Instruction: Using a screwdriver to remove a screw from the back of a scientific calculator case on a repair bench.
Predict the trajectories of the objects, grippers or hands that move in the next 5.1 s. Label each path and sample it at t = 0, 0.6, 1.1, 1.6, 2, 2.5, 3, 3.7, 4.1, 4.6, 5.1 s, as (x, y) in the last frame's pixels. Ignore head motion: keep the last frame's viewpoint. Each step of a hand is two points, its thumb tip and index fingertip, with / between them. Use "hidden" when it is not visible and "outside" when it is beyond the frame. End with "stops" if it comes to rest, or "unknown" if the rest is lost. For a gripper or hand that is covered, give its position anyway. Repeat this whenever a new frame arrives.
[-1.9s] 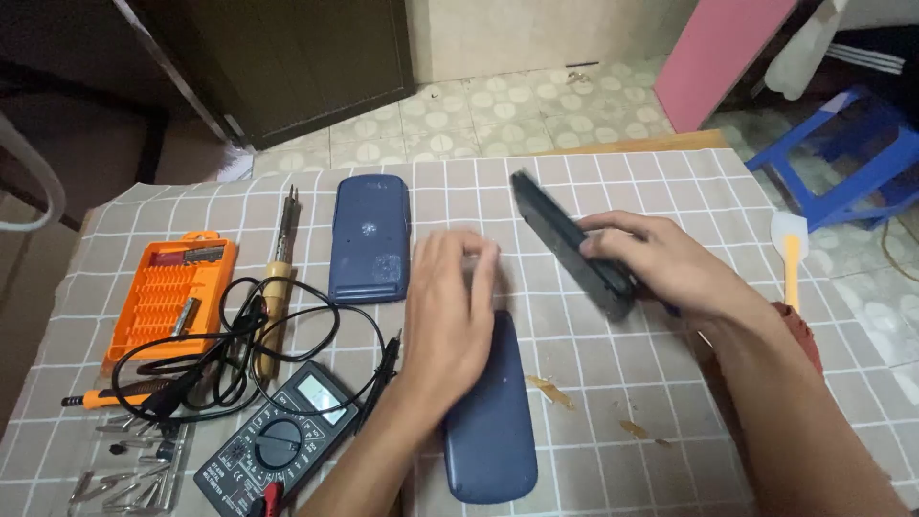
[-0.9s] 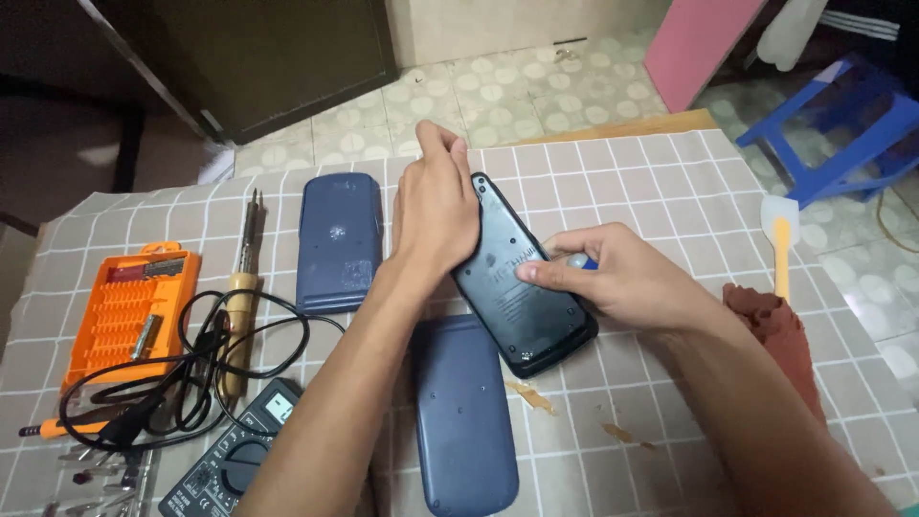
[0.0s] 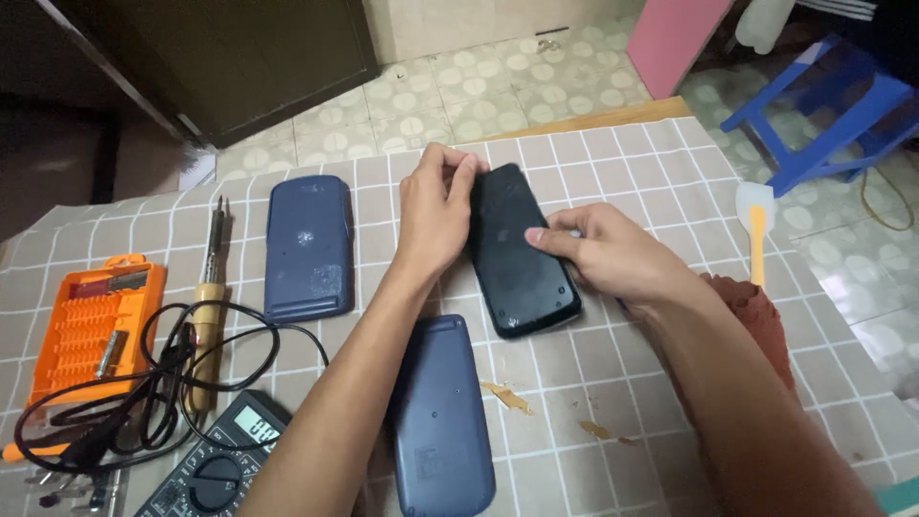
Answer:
blue calculator: (442, 416) (442, 416) (442, 416) (442, 416) (442, 416) (442, 416) (444, 416) (453, 413) (454, 415) (443, 406) (423, 414)
blue-handled screwdriver: (573, 243) (580, 231) (588, 225) (590, 224) (590, 222) (588, 228) (585, 226) (588, 227) (570, 245) (544, 303) (590, 274)
left hand: (470, 157)/(476, 170) (496, 187)/(493, 202) (516, 241)/(527, 233) (512, 249)/(520, 221) (463, 250)/(474, 231) (406, 325)/(410, 292) (440, 401)/(391, 325) (448, 395)/(390, 329) (450, 398)/(401, 324) (441, 378)/(431, 295) (428, 359)/(447, 292)
right hand: (525, 232)/(532, 258) (532, 227)/(527, 225) (537, 224)/(560, 217) (543, 220)/(561, 216) (556, 217)/(552, 212) (545, 225)/(544, 231) (536, 225)/(542, 229) (544, 222)/(548, 229) (520, 236)/(525, 243) (474, 323)/(474, 334) (584, 251)/(549, 137)

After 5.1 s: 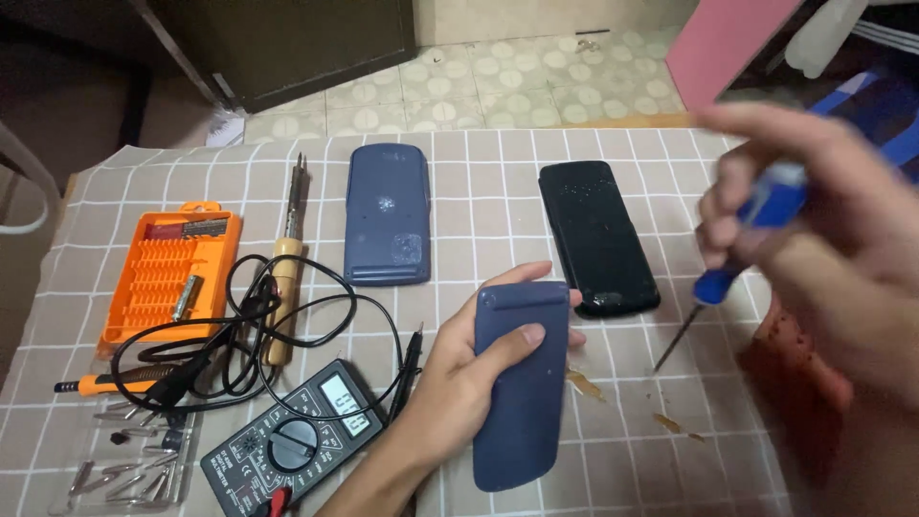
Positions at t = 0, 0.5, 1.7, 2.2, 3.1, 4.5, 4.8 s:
blue calculator: (520, 385) (511, 377) (495, 388) (493, 389) (524, 407) (530, 400) (530, 401)
blue-handled screwdriver: (732, 258) (632, 243) (613, 245) (638, 292) (620, 226) (644, 244) (639, 248)
left hand: (541, 329)/(548, 267) (527, 308)/(541, 274) (501, 347)/(518, 280) (496, 347)/(511, 290) (526, 327)/(518, 294) (521, 352)/(491, 299) (522, 353)/(491, 301)
right hand: (729, 236)/(708, 117) (696, 167)/(683, 166) (672, 180)/(661, 204) (643, 274)/(675, 267) (625, 184)/(640, 195) (653, 188)/(663, 207) (635, 203)/(649, 223)

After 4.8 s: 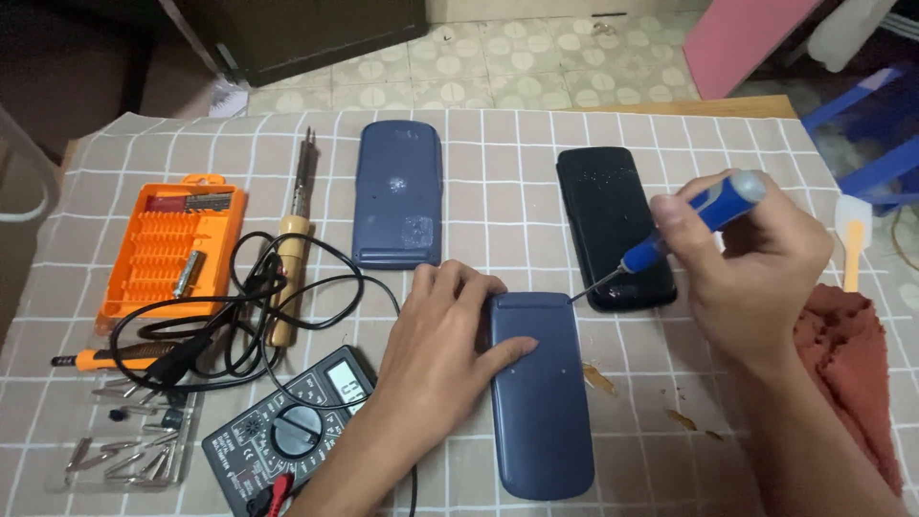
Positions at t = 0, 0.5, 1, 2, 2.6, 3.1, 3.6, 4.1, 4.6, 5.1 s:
blue-handled screwdriver: (665, 240) (647, 231) (553, 237) (561, 247) (524, 243) (529, 240) (552, 260) (541, 266) (536, 270) (549, 255)
right hand: (664, 191)/(676, 213) (696, 168)/(726, 126) (537, 211)/(571, 144) (546, 249)/(591, 182) (488, 225)/(505, 195) (508, 211)/(521, 185) (530, 233)/(553, 203) (524, 237)/(536, 211) (523, 229)/(535, 211) (513, 222)/(543, 205)

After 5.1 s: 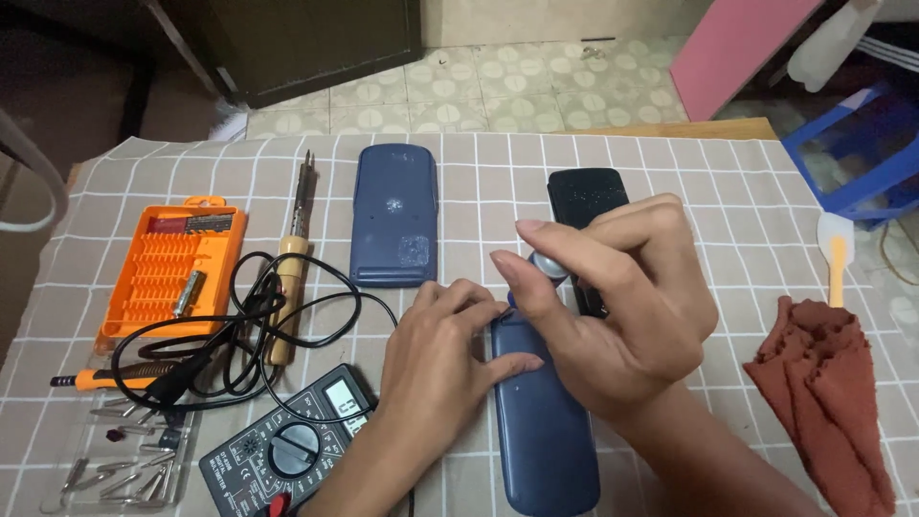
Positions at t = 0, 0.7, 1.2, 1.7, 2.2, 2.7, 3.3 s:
right hand: (504, 243)/(532, 227) (532, 233)/(549, 202) (572, 233)/(561, 167) (533, 236)/(552, 184) (504, 299)/(545, 238) (520, 265)/(536, 223) (544, 261)/(552, 219)

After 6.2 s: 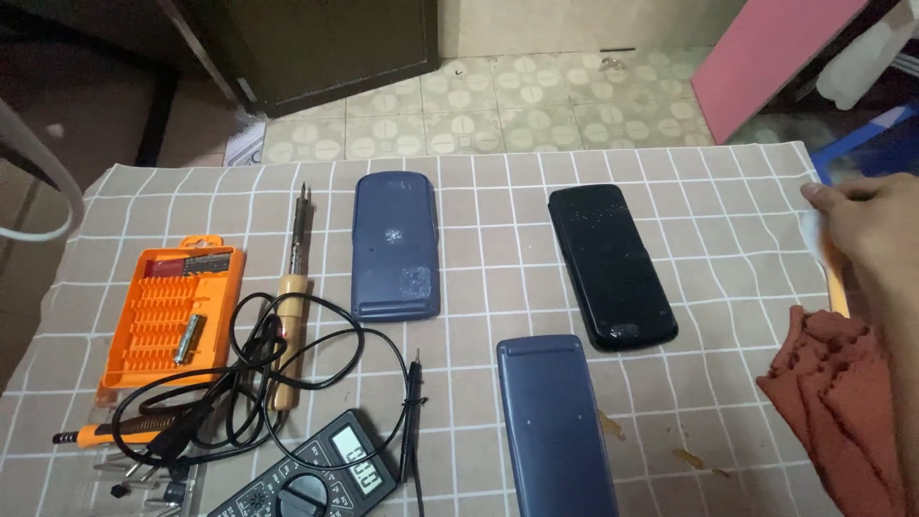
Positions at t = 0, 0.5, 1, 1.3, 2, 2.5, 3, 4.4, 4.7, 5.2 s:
blue-handled screwdriver: hidden hidden hidden outside (680, 293) (769, 312) (761, 250) hidden hidden (706, 299)
right hand: (804, 184)/(806, 207) (800, 177)/(818, 190) (870, 209)/(881, 200) (910, 219)/(915, 101) (654, 292)/(660, 230) (796, 253)/(888, 145) (861, 187)/(878, 159) (585, 332)/(656, 253) (589, 339)/(666, 253) (591, 337)/(674, 274)

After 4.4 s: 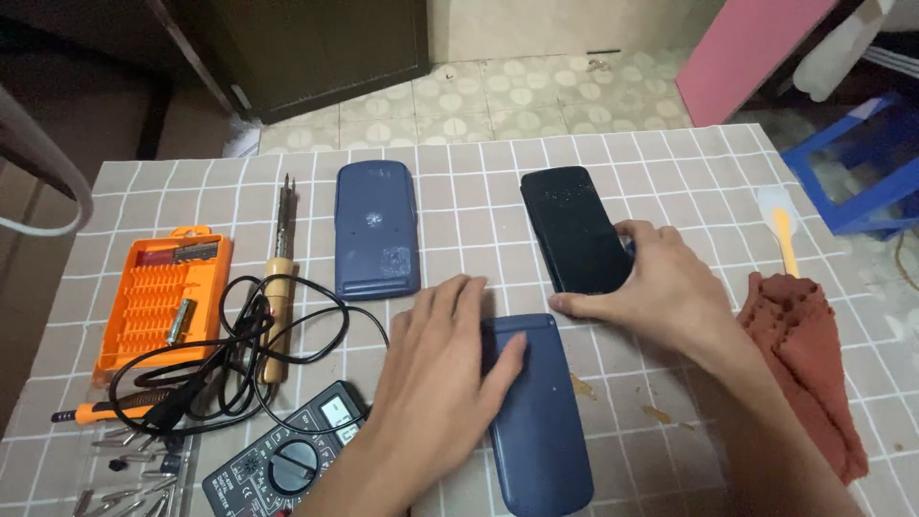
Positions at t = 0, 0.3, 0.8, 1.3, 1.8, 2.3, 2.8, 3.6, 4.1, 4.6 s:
black calculator: (576, 236) (584, 239) (581, 243) (583, 246) (575, 239) (568, 231) (563, 236) (573, 239) (571, 247) (556, 276)
black calculator slide cover: hidden hidden hidden hidden (610, 317) (640, 357) (722, 347) (680, 239) (644, 240) (598, 244)
blue-handled screwdriver: hidden hidden (661, 269) (641, 269) (646, 288) (733, 340) (830, 400) (756, 269) (714, 266) hidden
left hand: (521, 332)/(486, 281) (540, 190)/(529, 163) (552, 185)/(541, 175) (567, 165)/(531, 174) (557, 155)/(525, 174) (546, 149)/(522, 156) (560, 156)/(538, 156) (581, 235)/(576, 238) (558, 227)/(563, 224) (574, 219)/(565, 224)
right hand: (551, 304)/(617, 230) (555, 311)/(626, 229) (558, 309)/(634, 249) (563, 316)/(641, 240) (567, 334)/(642, 252) (628, 426)/(696, 322) (708, 436)/(780, 354) (648, 298)/(754, 228) (617, 297)/(715, 227) (565, 304)/(661, 227)

